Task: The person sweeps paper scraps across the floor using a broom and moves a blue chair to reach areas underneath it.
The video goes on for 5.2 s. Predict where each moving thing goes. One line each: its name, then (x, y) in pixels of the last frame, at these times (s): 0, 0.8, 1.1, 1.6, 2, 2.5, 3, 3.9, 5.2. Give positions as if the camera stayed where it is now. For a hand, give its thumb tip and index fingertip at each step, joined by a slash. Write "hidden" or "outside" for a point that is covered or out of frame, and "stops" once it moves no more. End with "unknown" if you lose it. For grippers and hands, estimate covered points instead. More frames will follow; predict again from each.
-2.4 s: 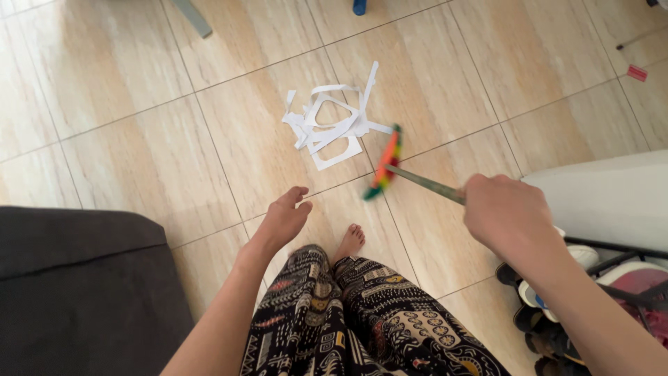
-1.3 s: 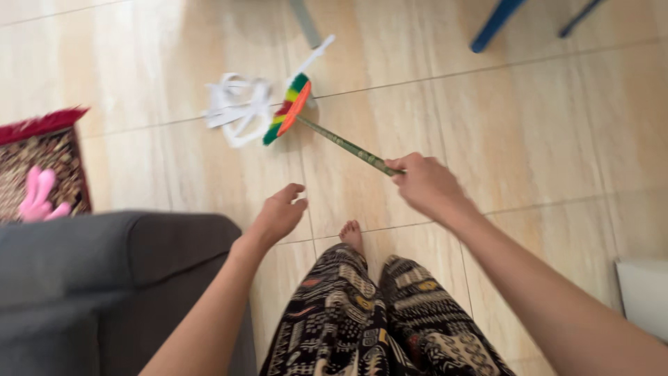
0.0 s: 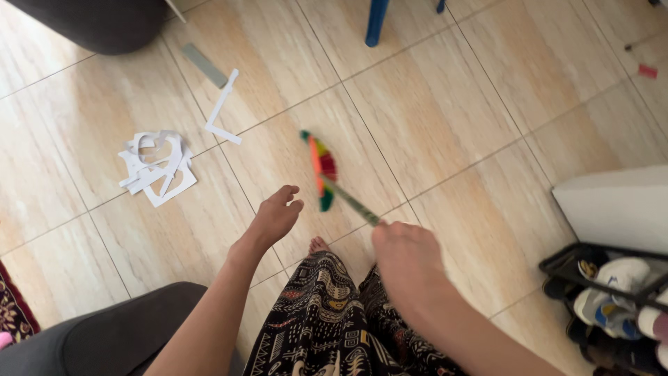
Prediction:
broom with green handle and multicolored bristles: (344, 196) (551, 121) (543, 85) (374, 98) (302, 68) outside (239, 67) outside outside
left hand: (298, 201)/(294, 188) (317, 170)/(312, 158) (333, 137)/(326, 129) (340, 124)/(330, 116) (290, 129)/(283, 123) (229, 86)/(227, 81) (212, 91)/(213, 86) (197, 51)/(197, 49) outside
right hand: (394, 252)/(394, 241) (634, 167)/(624, 154) (594, 101)/(589, 104) (414, 143)/(409, 139) (394, 60)/(375, 63) (335, 16)/(334, 17) (309, 96)/(290, 81) outside outside

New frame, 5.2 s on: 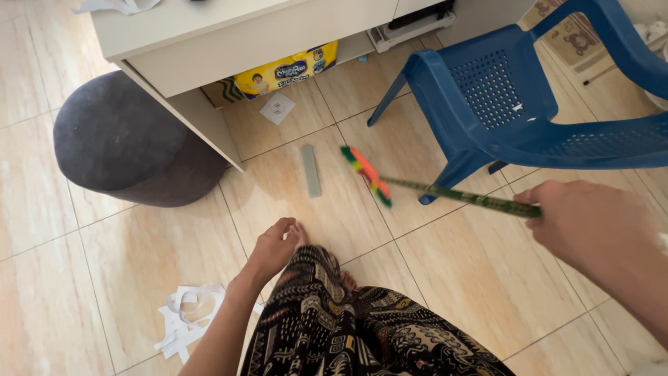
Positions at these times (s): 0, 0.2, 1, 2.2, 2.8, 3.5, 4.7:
broom with green handle and multicolored bristles: (433, 190) (414, 156) (299, 198) (378, 293) (219, 369) outside outside
pile of white paper scraps: (188, 319) (188, 319) (188, 319) (188, 319) (188, 319) (188, 319) (117, 314)
L-shaped white paper strip: (258, 308) (258, 308) (258, 308) (258, 308) (231, 349) (203, 371) (63, 340)
flat grey ruler: (311, 170) (311, 170) (311, 184) (409, 179) stops
left hand: (295, 231)/(292, 219) (290, 227)/(287, 217) (270, 239)/(267, 227) (228, 316)/(231, 297) (204, 357)/(205, 335) outside outside
right hand: (537, 230)/(520, 210) (514, 189)/(485, 171) (365, 232)/(351, 214) outside/(450, 353) outside outside outside

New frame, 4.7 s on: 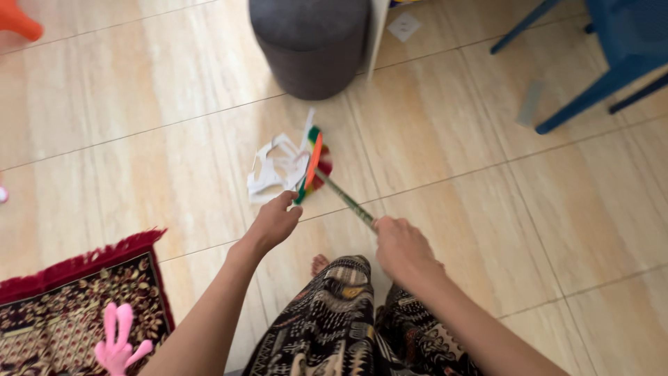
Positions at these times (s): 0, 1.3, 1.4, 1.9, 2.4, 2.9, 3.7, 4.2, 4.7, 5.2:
broom with green handle and multicolored bristles: (342, 195) (337, 126) (298, 129) (232, 114) (335, 325) (169, 282) (149, 323) (21, 229) (50, 194) (26, 332)
pile of white paper scraps: (277, 169) (238, 113) (238, 113) (163, 85) (220, 102) stops
L-shaped white paper strip: (306, 133) (270, 100) (270, 100) (168, 48) hidden hidden hidden hidden hidden hidden
left hand: (299, 207)/(295, 195) (259, 180)/(241, 147) (251, 180)/(233, 147) (161, 157)/(160, 120) (189, 167)/(201, 129) (111, 199)/(131, 160) (51, 157)/(78, 123) (14, 113)/(39, 81) (17, 129)/(42, 96) (19, 144)/(44, 110)
right hand: (388, 242)/(381, 229) (358, 183)/(354, 174) (313, 188)/(314, 178) (270, 169)/(276, 153) outside (142, 326)/(149, 327) outside outside outside/(23, 265) outside

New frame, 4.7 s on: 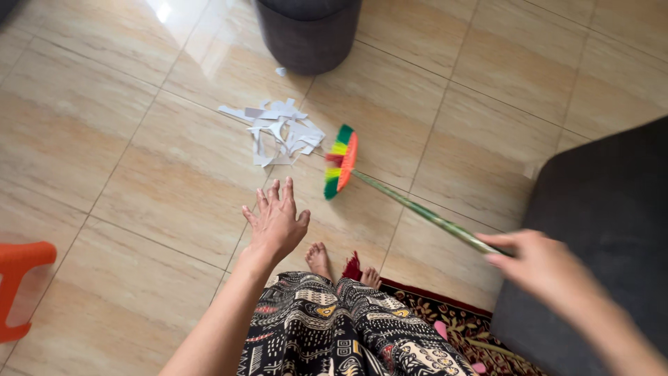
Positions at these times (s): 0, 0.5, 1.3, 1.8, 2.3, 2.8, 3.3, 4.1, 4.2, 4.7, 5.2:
broom with green handle and multicolored bristles: (409, 205) (519, 280) (297, 131) (410, 97) (262, 30) (280, 25) (252, 115) (158, 93) (157, 137) (160, 102) (85, 25)
pile of white paper scraps: (280, 131) (280, 131) (236, 107) (211, 65) (196, 26) (180, 65) stops
small white paper scrap: (281, 71) (281, 71) (281, 71) (281, 71) (237, 53) (217, 48) stops
left hand: (307, 213)/(285, 177) (322, 221)/(300, 184) (250, 198)/(218, 171) (263, 156)/(234, 133) (244, 102)/(208, 83) (209, 71)/(169, 66) (219, 131)/(180, 126) (152, 126)/(110, 123) (141, 137)/(101, 133) (55, 180)/(19, 170) (45, 143)/(13, 133)
right hand: (490, 262)/(481, 239) (570, 324)/(569, 312) (343, 154)/(339, 145) (484, 91)/(474, 87) (305, 30)/(300, 32) outside (294, 70)/(285, 82) (240, 53)/(222, 58) (229, 111)/(205, 113) (217, 50)/(213, 48) outside

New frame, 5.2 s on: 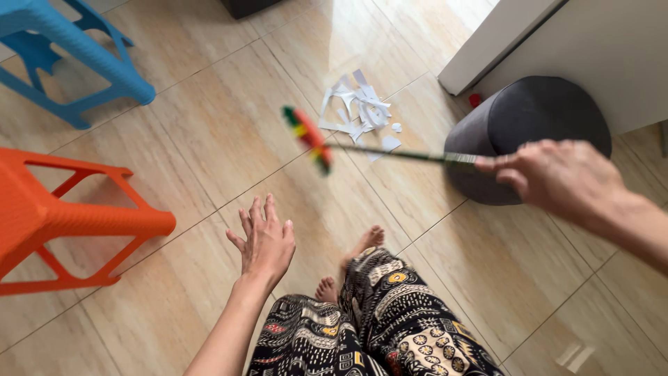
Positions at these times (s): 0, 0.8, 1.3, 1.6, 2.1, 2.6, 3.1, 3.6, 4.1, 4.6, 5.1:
broom with green handle and multicolored bristles: (386, 153) (429, 57) (333, 116) (360, 80) outside (333, 33) outside outside (360, 31) outside outside
pile of white paper scraps: (356, 108) (370, 53) outside stops
L-shaped white paper strip: hidden (372, 72) (433, 36) stops
small white paper scrap: (397, 127) (403, 71) (447, 27) stops
left hand: (289, 225)/(266, 197) (312, 141)/(291, 117) (294, 110)/(270, 86) (291, 85)/(269, 65) (304, 42)/(285, 21) (307, 26)/(283, 4) (339, 16)/outside outside outside outside outside
right hand: (512, 174)/(492, 161) (506, 66)/(488, 62) (407, 115)/(390, 113) (437, 80)/(424, 74) outside (383, 40)/(368, 42) outside outside (413, 39)/(396, 34) outside outside

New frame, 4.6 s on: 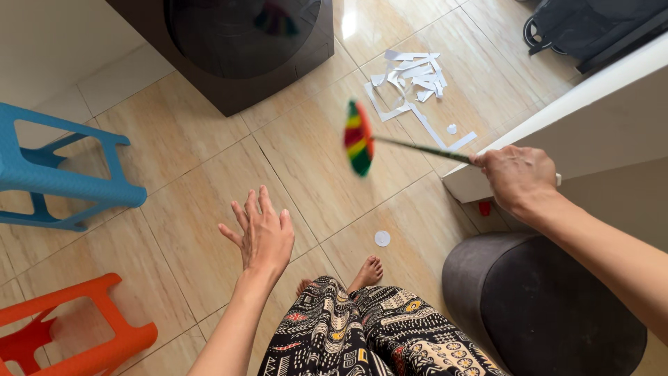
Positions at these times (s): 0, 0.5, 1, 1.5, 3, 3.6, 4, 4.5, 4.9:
broom with green handle and multicolored bristles: (415, 147) (306, 164) (178, 192) (305, 110) (24, 34) (89, 82) (54, 36) (120, 133) (48, 103)
left hand: (284, 214)/(259, 189) (245, 213)/(220, 190) (128, 198)/(102, 176) (131, 176)/(108, 154) outside outside outside (5, 97)/outside (36, 100)/(34, 75)
right hand: (484, 165)/(474, 164) (394, 190)/(379, 171) (247, 187)/(234, 184) (356, 135)/(358, 124) (66, 36)/(73, 36) (110, 114)/(123, 94) (81, 60)/(96, 56) (132, 174)/(143, 163) (75, 148)/(88, 139)

